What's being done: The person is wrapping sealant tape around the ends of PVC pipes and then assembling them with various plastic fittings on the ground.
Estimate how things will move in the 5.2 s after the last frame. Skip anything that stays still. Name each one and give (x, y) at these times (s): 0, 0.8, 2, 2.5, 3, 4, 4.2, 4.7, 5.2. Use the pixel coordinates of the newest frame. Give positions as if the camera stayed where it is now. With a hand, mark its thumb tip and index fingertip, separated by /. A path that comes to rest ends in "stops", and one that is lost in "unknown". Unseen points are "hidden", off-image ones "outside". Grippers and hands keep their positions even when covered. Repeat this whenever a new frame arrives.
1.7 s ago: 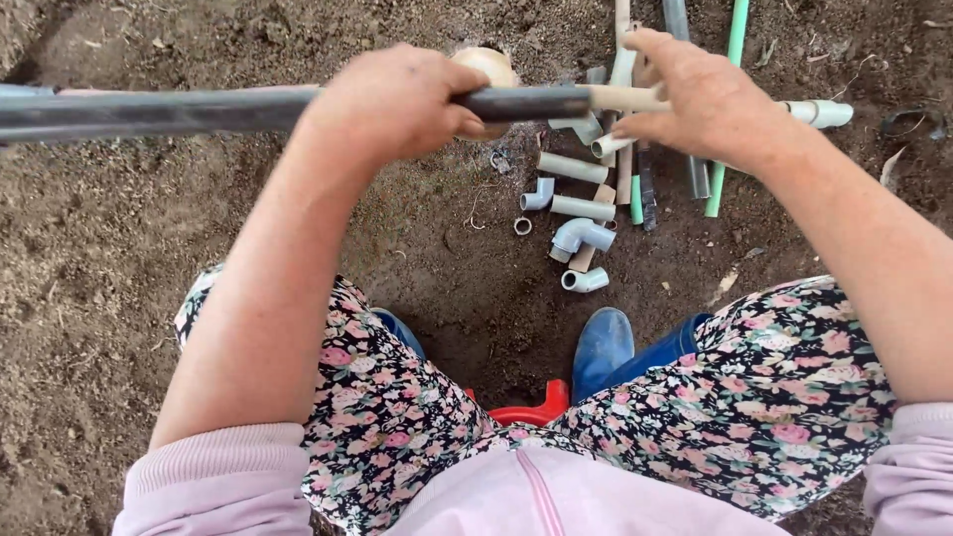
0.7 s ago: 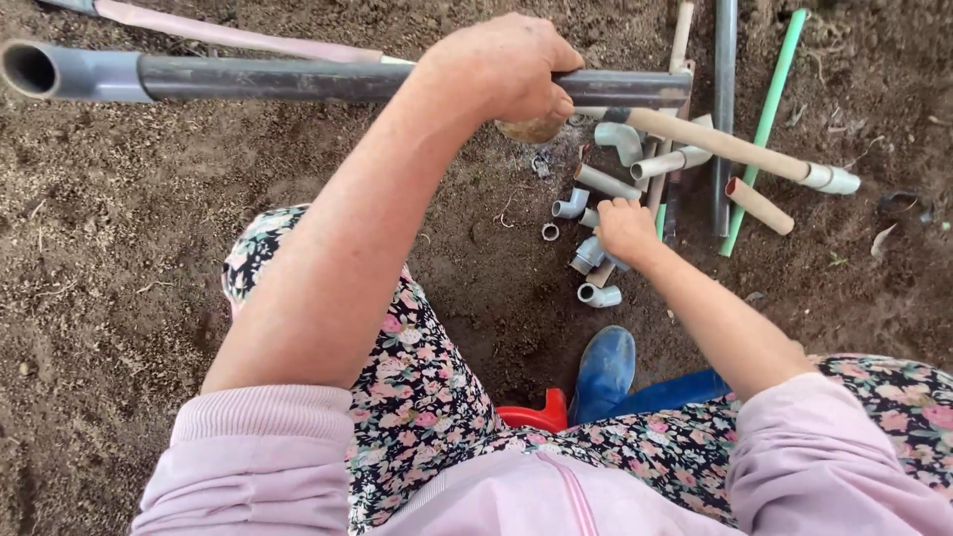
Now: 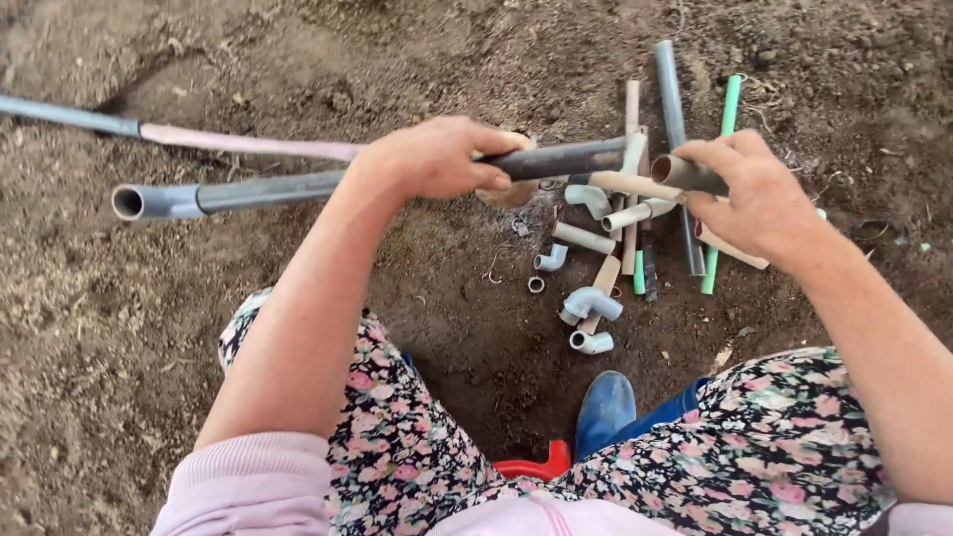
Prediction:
long dark gray pipe with elbow end: (372, 179) (415, 179) (400, 185) (396, 184) (421, 195) (429, 198) (428, 195) (428, 192) (450, 209)
short gray pipe piece: (694, 176) (688, 164) (598, 274) stops
gray threaded elbow fitting: (588, 302) (588, 302) (594, 300) (623, 256) (703, 179) (703, 137) (709, 138) (713, 143) (725, 147)
left hand: (505, 184)/(525, 177) (534, 197)/(554, 178) (526, 192)/(532, 175) (526, 184)/(536, 181) (522, 204)/(546, 176) (537, 205)/(553, 176) (540, 203)/(550, 172) (550, 197)/(564, 171) (566, 207)/(582, 169)
right hand: (686, 195)/(673, 163) (692, 176)/(684, 140) (605, 292)/(605, 284) (627, 268)/(629, 257) (731, 195)/(718, 151) (709, 158)/(724, 117) (716, 159)/(729, 117) (718, 162)/(727, 123) (727, 166)/(735, 123)

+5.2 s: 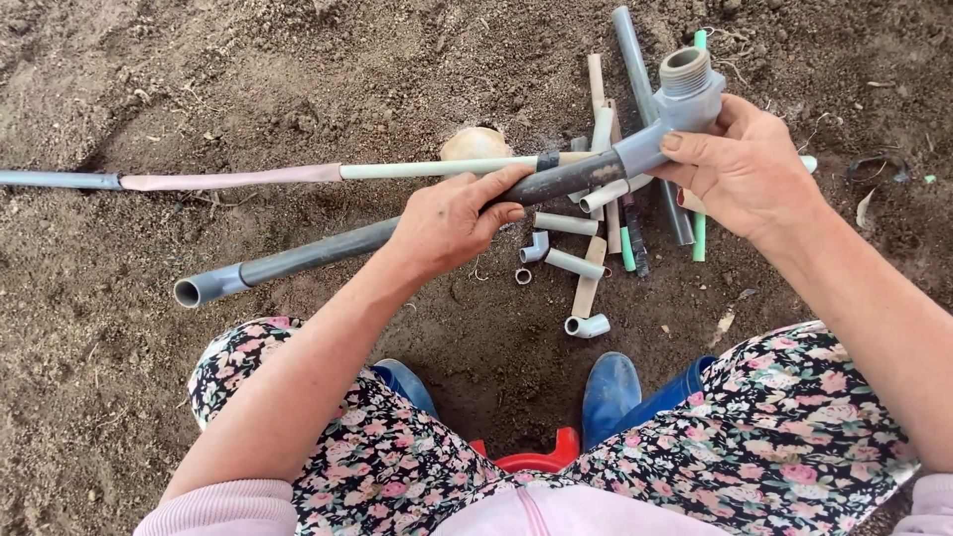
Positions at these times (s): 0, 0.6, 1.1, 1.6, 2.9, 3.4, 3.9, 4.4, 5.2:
long dark gray pipe with elbow end: (402, 228) (379, 205) (378, 211) (359, 179) (364, 188) (339, 194) (337, 208) (352, 207) (368, 205)
gray threaded elbow fitting: (679, 113) (693, 129) (693, 125) (663, 136) (622, 196) (625, 173) (703, 170) (588, 268) (522, 206)
left hand: (518, 207)/(528, 164) (520, 198)/(514, 165) (524, 194)/(497, 175) (504, 179)/(497, 145) (512, 217)/(495, 185) (478, 221)/(471, 207) (462, 215)/(447, 205) (466, 219)/(457, 200) (467, 219)/(463, 195)
right hand: (668, 140)/(673, 93) (663, 158)/(675, 114) (662, 144)/(678, 99) (643, 163)/(643, 115) (632, 162)/(633, 175) (645, 180)/(636, 161) (721, 119)/(684, 151) (602, 267)/(603, 259) (611, 268)/(617, 255)

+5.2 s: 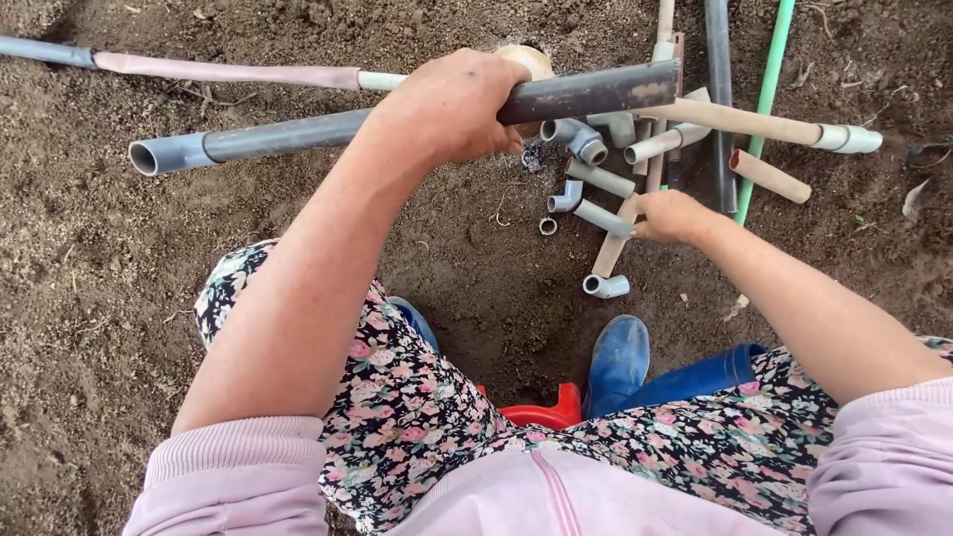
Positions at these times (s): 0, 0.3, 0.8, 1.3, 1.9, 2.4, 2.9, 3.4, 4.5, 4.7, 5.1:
long dark gray pipe with elbow end: (405, 121) (401, 125) (412, 126) (416, 121) (417, 133) (413, 136) (408, 130) (418, 134) (432, 133) (428, 136) (450, 134)
short gray pipe piece with reddish end: (600, 177) (600, 177) (600, 177) (596, 179) (811, 102) (791, 112) (799, 108) (669, 211) (654, 231) stops
off-white elbow with short pipe stubs: (673, 138) (673, 138) (673, 138) (673, 138) (673, 138) (673, 138) (673, 138) (673, 138) (673, 138) (649, 156) (649, 138)
left hand: (518, 155)/(517, 126) (518, 159)/(511, 127) (516, 165)/(518, 136) (511, 158)/(531, 122) (526, 172)/(529, 149) (524, 173)/(528, 154) (521, 161)/(523, 145) (528, 166)/(526, 131) (536, 169)/(535, 137) (532, 171)/(530, 135) (545, 160)/(541, 122)
right hand: (641, 234)/(649, 221) (663, 239)/(671, 217) (621, 221)/(604, 204) (608, 212)/(606, 207) (851, 124)/(846, 69) (818, 133)/(814, 77) (819, 125)/(811, 77) (680, 195)/(692, 190) (658, 164)/(651, 135) (653, 170)/(649, 149) (635, 163)/(641, 132)

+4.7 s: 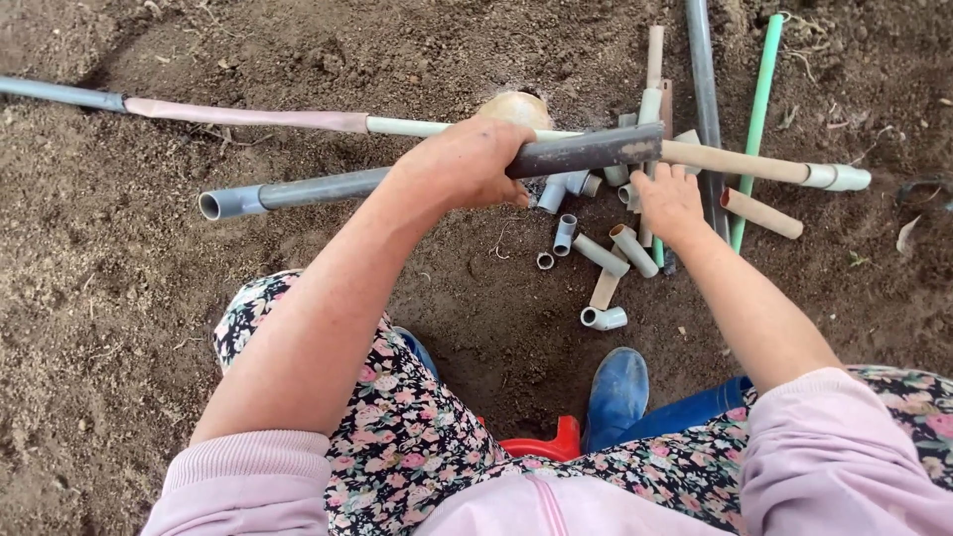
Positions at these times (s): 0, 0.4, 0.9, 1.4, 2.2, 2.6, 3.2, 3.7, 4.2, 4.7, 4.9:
long dark gray pipe with elbow end: (432, 174) (451, 172) (538, 200) (547, 150) (539, 146) (386, 172) (408, 180) (396, 174) (415, 176) (417, 179) (423, 178)
off-white elbow with short pipe stubs: (637, 191) (629, 178) (663, 243) (702, 213) (701, 182) (861, 106) (827, 129) (766, 147) (621, 238) (597, 235) (597, 235)
left hand: (527, 205)/(525, 173) (539, 196)/(534, 162) (619, 230)/(590, 196) (595, 169)/(592, 143) (575, 167)/(582, 125) (503, 176)/(499, 169) (547, 183)/(518, 177) (503, 171)/(499, 165) (517, 195)/(522, 153) (516, 202)/(518, 158) (518, 203)/(518, 161)
right hand: (646, 203)/(641, 183) (626, 197)/(630, 168) (595, 219)/(598, 196) (724, 106)/(714, 102) (695, 129)/(699, 119) (862, 81)/(910, 35) (826, 103)/(862, 61) (765, 122)/(796, 83) (630, 222)/(656, 213) (650, 227)/(646, 210) (641, 225)/(643, 210)

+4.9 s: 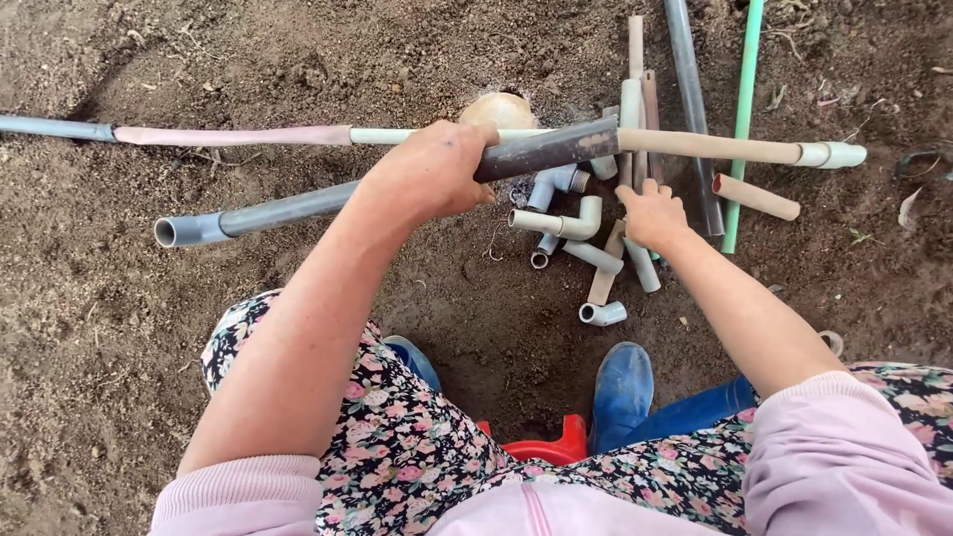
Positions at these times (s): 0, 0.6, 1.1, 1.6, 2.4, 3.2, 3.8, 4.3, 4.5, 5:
long dark gray pipe with elbow end: (390, 188) (397, 189) (404, 189) (401, 187) (382, 191) (407, 200) (402, 204) (411, 204) (414, 208) (417, 200)
long beige pipe: (639, 127) (639, 127) (639, 127) (635, 131) (639, 245) outside outside outside outside (912, 146)
left hand: (488, 206)/(486, 163) (492, 211)/(490, 166) (496, 209)/(495, 166) (492, 212)/(491, 165) (484, 210)/(483, 165) (490, 221)/(500, 195) (488, 223)/(499, 200) (504, 227)/(505, 193) (506, 226)/(509, 196) (504, 214)/(512, 195)
right hand: (626, 216)/(628, 200) (614, 213)/(617, 197) (628, 204)/(636, 188) (635, 211)/(655, 197) (684, 285)/(686, 278) (775, 142)/(763, 148) (703, 123)/(693, 124) (655, 140)/(657, 134) (657, 141)/(654, 132) (726, 103)/(712, 129)

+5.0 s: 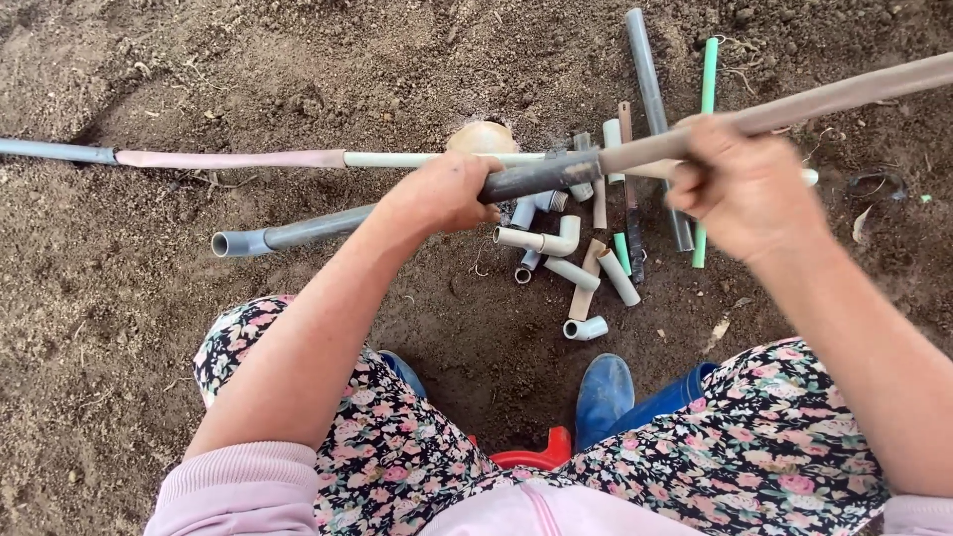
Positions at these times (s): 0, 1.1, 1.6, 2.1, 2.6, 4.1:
long dark gray pipe with elbow end: (411, 207) (386, 207) (358, 192) (347, 192) (344, 191) (398, 188)
long beige pipe: (797, 109) (670, 145) (657, 134) (627, 165) (625, 168) (656, 146)
left hand: (494, 219)/(500, 202) (472, 215)/(484, 197) (486, 186)/(464, 181) (459, 189)/(467, 183) (471, 204)/(468, 178) (509, 179)/(504, 165)
right hand: (688, 113)/(677, 136) (680, 140)/(676, 117) (729, 86)/(730, 99) (654, 141)/(648, 152) (646, 139)/(650, 158) (723, 94)/(664, 136)

